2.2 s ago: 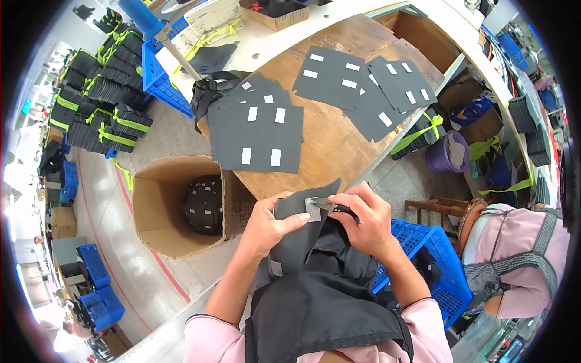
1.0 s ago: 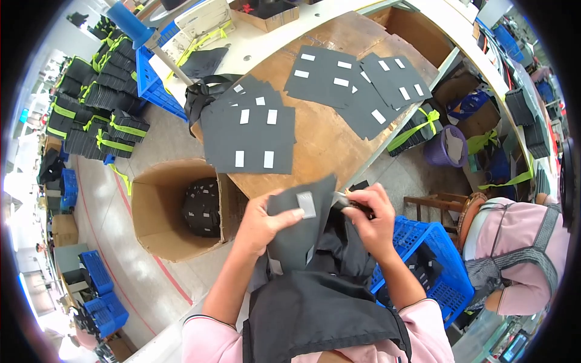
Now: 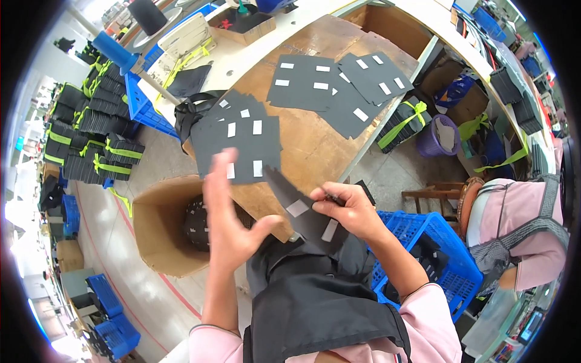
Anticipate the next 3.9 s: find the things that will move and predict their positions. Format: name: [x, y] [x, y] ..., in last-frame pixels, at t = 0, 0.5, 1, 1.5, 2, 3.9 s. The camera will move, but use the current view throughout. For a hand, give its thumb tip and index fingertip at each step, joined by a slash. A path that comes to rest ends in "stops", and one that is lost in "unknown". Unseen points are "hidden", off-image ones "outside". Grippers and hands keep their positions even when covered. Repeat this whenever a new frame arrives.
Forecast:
black thread snips with orange cord: [334, 199] [332, 212] [325, 223] [323, 216] [352, 195] [340, 215]
dark grey fabric panel with four white patches: [307, 216] [290, 243] [297, 243] [298, 242] [311, 229] [302, 230]
left hand: [282, 216]/[233, 159] [285, 207]/[287, 211] [291, 210]/[294, 207] [293, 209]/[297, 204] [294, 205]/[302, 204] [309, 209]/[310, 214]
right hand: [316, 207]/[311, 201] [323, 216]/[327, 197] [326, 231]/[327, 216] [328, 226]/[328, 213] [330, 205]/[330, 203] [342, 222]/[343, 209]

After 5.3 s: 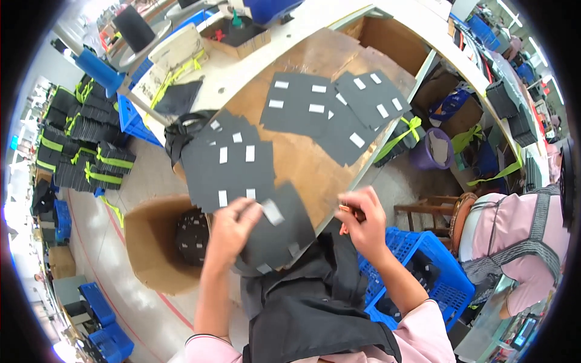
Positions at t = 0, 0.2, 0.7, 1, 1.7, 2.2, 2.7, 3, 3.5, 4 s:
black thread snips with orange cord: [350, 210] [338, 137] [330, 102] [326, 97] [346, 227] [333, 245] [330, 254] [346, 230] [353, 229] [328, 247]
dark grey fabric panel with four white patches: [272, 231] [244, 176] [241, 165] [242, 174] stops
dark grey fabric panel with four white patches: [297, 103] [297, 103] [294, 99] [303, 94] [315, 254] [297, 260] [291, 270] [296, 263] [304, 268] [304, 270]
left hand: [260, 207]/[260, 205] [222, 171]/[197, 151] [247, 184]/[233, 163] [242, 188]/[226, 166] [303, 236]/[303, 222] [292, 221]/[299, 230] [293, 232]/[302, 240] [294, 234]/[301, 240] [299, 241]/[303, 239] [302, 238]/[304, 235]
right hand: [337, 214]/[340, 198] [328, 139]/[337, 130] [329, 109]/[330, 104] [330, 98]/[330, 93] [348, 232]/[353, 221] [328, 249]/[333, 235] [330, 255]/[334, 248] [336, 239]/[340, 221] [346, 232]/[358, 219] [331, 253]/[332, 240]

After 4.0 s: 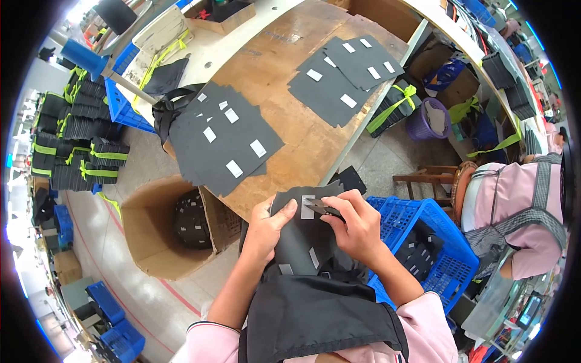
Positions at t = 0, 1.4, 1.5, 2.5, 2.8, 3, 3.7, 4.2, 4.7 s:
black thread snips with orange cord: [324, 209] [358, 190] [346, 191] [334, 215] [339, 216] [333, 209] [339, 218] [338, 219] [366, 135]
dark grey fabric panel with four white patches: [300, 234] [293, 194] [308, 206] [301, 235] [299, 236] [301, 236] [306, 236] [309, 239] [234, 162]
left hand: [296, 200]/[299, 198] [253, 214]/[191, 190] [308, 215]/[256, 154] [305, 217]/[307, 210] [303, 216]/[306, 210] [307, 216]/[309, 209] [296, 203]/[289, 198] [301, 205]/[292, 199] [212, 144]/[197, 135]
right hand: [328, 215]/[327, 200] [340, 194]/[349, 169] [333, 208]/[329, 174] [333, 222]/[338, 206] [336, 220]/[340, 208] [332, 218]/[336, 204] [335, 224]/[341, 208] [334, 223]/[340, 212] [355, 136]/[363, 123]

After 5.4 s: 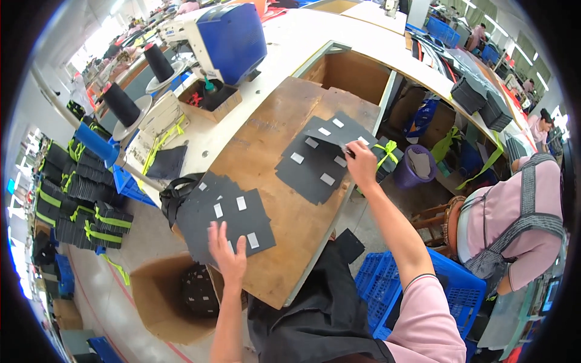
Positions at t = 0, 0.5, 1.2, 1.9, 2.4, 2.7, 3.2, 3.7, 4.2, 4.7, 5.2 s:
black thread snips with orange cord: [349, 152] [295, 308] [312, 270] [317, 276] [333, 266] [327, 267] [328, 274] [315, 285] [317, 289] [314, 285] [329, 295]
dark grey fabric panel with four white patches: [332, 139] [298, 267] [287, 294] [289, 300] [291, 298] [305, 301] [294, 304] [295, 307] [295, 307] [295, 306] [290, 292]
left hand: [242, 238]/[222, 223] [279, 260]/[278, 252] [287, 277]/[276, 253] [293, 285]/[284, 257] [288, 289]/[291, 267] [276, 286]/[287, 271] [286, 279]/[290, 280] [291, 282]/[293, 285] [292, 281]/[294, 285] [293, 282]/[295, 284] [271, 270]/[276, 270]
right hand: [348, 151]/[346, 147] [299, 307]/[289, 301] [317, 275]/[315, 263] [319, 281]/[320, 270] [327, 272]/[327, 255] [326, 274]/[320, 263] [322, 278]/[325, 265] [320, 291]/[318, 280] [319, 292]/[319, 282] [317, 287]/[315, 280] [319, 301]/[324, 301]

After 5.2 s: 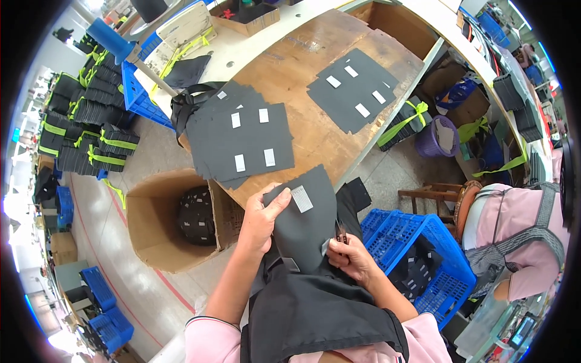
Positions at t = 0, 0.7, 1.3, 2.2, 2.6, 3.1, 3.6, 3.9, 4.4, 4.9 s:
black thread snips with orange cord: [341, 236] [369, 187] [348, 215] [340, 213] [358, 204] [343, 220] [348, 225] [345, 218] [360, 212] [342, 218]
dark grey fabric panel with four white patches: [304, 222] [323, 210] [312, 223] [308, 232] [322, 234] [314, 235] [315, 236] [313, 233] [314, 228] [317, 226]
left hand: [288, 190]/[293, 193] [280, 210]/[256, 166] [318, 213]/[316, 203] [318, 223]/[316, 211] [323, 233]/[322, 223] [323, 227]/[322, 215] [322, 227]/[321, 218] [321, 227]/[319, 214] [309, 214]/[309, 206] [312, 209]/[304, 200]
right hand: [330, 241]/[335, 242] [351, 193]/[356, 191] [343, 220]/[351, 202] [350, 218]/[347, 204] [353, 220]/[348, 204] [340, 228]/[346, 214] [344, 230]/[349, 217] [341, 221]/[347, 210] [342, 223]/[348, 213] [340, 223]/[347, 207]

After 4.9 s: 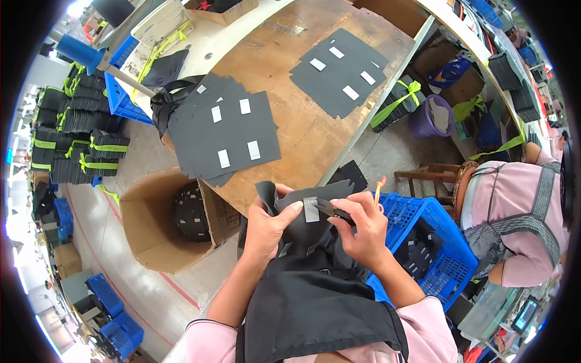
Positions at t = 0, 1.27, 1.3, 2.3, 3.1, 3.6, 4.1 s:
black thread snips with orange cord: [334, 211] [326, 206] [325, 206] [300, 226] [328, 106] [297, 237] [327, 196]
dark grey fabric panel with four white patches: [304, 225] [295, 224] [296, 224] [268, 185] [215, 113] [213, 119] [213, 119]
dark grey fabric panel with four white patches: [342, 73] [342, 73] [342, 73] [342, 73] [345, 70] [306, 183] [302, 217]
left hand: [301, 203]/[292, 195] [299, 207]/[295, 195] [299, 208]/[295, 195] [249, 163]/[244, 152] [232, 135]/[210, 117] [284, 172]/[284, 168] [298, 203]/[300, 199]
right hand: [333, 216]/[338, 199] [327, 207]/[329, 195] [324, 212]/[325, 199] [304, 230]/[298, 220] [337, 109]/[338, 104] [304, 235]/[295, 225] [310, 200]/[315, 195]

